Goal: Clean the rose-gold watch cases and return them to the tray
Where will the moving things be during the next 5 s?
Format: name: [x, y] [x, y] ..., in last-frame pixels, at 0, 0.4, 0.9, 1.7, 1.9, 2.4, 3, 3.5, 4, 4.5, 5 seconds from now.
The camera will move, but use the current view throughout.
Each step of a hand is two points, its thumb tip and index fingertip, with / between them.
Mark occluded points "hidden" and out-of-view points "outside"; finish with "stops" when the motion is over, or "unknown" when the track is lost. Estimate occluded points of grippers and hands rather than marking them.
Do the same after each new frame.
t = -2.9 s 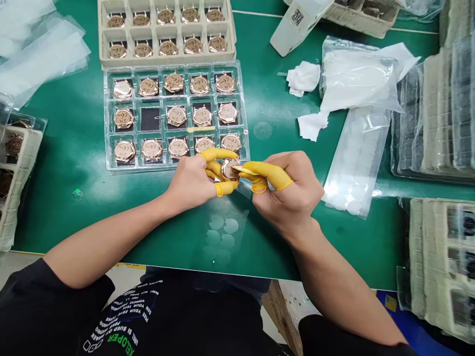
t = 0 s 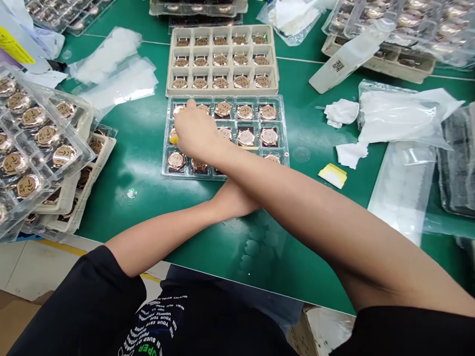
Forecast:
rose-gold watch case: [175, 135] [271, 162] [292, 185] [286, 182] [286, 183] [284, 185] [286, 183] [295, 183] [297, 186] [289, 182] [287, 184]
small white wiping cloth: [351, 153] [351, 153] [351, 153] [297, 191] [299, 186] [288, 187] [304, 193] [327, 168] stops
clear sheet of round protective films: [254, 252] [254, 252] [254, 252] [254, 252] [254, 252] [254, 252] [254, 252] [254, 252] [254, 252] [265, 235] [266, 236]
left hand: [276, 182]/[275, 181] [277, 199]/[277, 182] [277, 205]/[278, 179] [279, 203]/[281, 177] stops
right hand: [180, 138]/[178, 131] [245, 159]/[259, 136] [282, 183]/[283, 169] [285, 185]/[280, 182] [287, 183]/[287, 179] [286, 182]/[284, 179] [279, 185]/[277, 182] [304, 184]/[306, 170] [298, 190]/[298, 188] [304, 182]/[299, 179] [282, 184]/[281, 182]

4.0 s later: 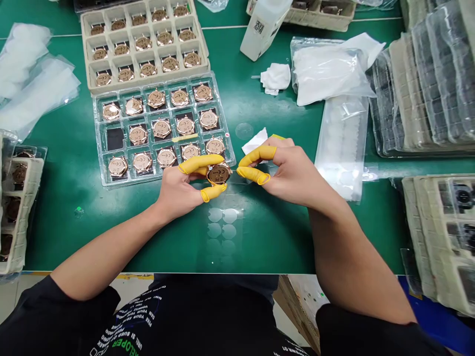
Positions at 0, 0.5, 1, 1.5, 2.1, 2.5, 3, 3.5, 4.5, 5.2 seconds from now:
small yellow and white scraper: [278, 138] [278, 138] [278, 138] [278, 138] [278, 138] [278, 138] [278, 138] [276, 153] [231, 176] [237, 164]
clear sheet of round protective films: [222, 227] [225, 220] [224, 223] [225, 223] [228, 221] [225, 218] [212, 225] stops
right hand: [238, 172]/[239, 171] [232, 166]/[232, 163] [219, 171]/[221, 169] [215, 170]/[221, 171] [243, 149]/[256, 133] [211, 174]/[220, 176] [280, 159]/[288, 136] [276, 163]/[295, 152] [221, 180]/[232, 175] [231, 166]/[232, 164]

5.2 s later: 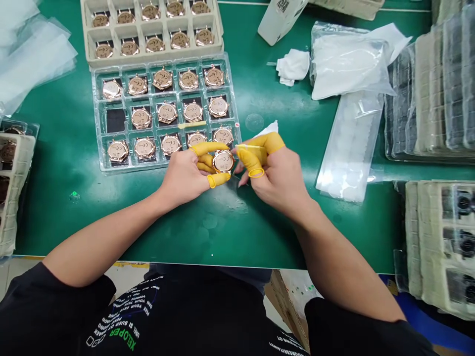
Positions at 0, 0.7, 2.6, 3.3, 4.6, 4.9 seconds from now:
rose-gold watch case: [223, 160] [222, 159] [114, 124] stops
rose-gold watch case: [214, 76] [214, 76] [214, 76] [224, 66] [226, 165] [226, 166]
small yellow and white scraper: [250, 154] [235, 163] [282, 121] hidden [299, 117] [300, 117]
left hand: [227, 180]/[228, 151] [225, 177]/[226, 149] [220, 179]/[221, 174] [232, 175]/[231, 158] stops
right hand: [239, 158]/[240, 155] [241, 159]/[235, 158] [119, 93]/[134, 92] [191, 85]/[208, 83] [294, 125]/[294, 105] [296, 124]/[298, 119]

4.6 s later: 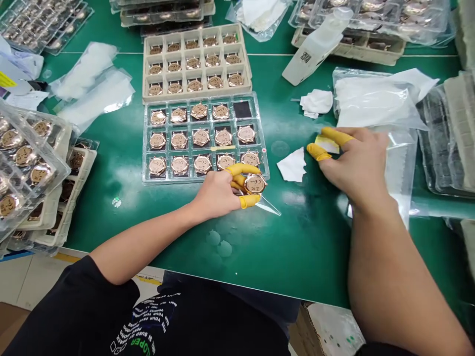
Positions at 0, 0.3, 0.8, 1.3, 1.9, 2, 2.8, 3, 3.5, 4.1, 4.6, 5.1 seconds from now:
small yellow and white scraper: [327, 144] [330, 144] [166, 133] [169, 142] [167, 141] [166, 142] [169, 139] [178, 117] [188, 137] [188, 134] [240, 76] [244, 114]
left hand: [255, 201]/[259, 176] [257, 203]/[259, 179] [259, 203]/[248, 192] [255, 203]/[248, 193] [251, 204]/[245, 197] [252, 204]/[245, 196] [253, 205]/[250, 194] [253, 203]/[261, 184] [252, 205]/[263, 185] [253, 204]/[262, 185] stops
right hand: [323, 151]/[323, 133] [326, 151]/[328, 147] [173, 132]/[165, 135] [173, 139]/[170, 145] [173, 139]/[170, 146] [174, 139]/[173, 149] [173, 137]/[168, 142] [178, 125]/[177, 127] [195, 136]/[194, 139] [195, 138]/[195, 137] [221, 76]/[238, 79] unknown

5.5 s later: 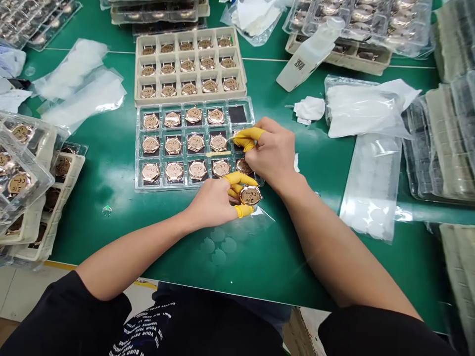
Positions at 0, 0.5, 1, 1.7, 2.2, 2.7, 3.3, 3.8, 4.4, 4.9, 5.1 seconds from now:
small yellow and white scraper: [240, 141] [231, 143] [222, 144] [213, 137] [201, 147] [203, 146] [220, 129] [299, 128] stops

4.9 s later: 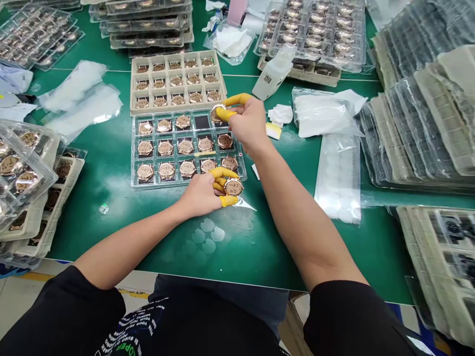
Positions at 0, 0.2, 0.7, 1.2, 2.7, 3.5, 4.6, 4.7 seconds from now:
small white wiping cloth: [255, 171] [255, 171] [264, 166] [242, 188] [296, 50] [247, 183] [268, 159] [268, 159]

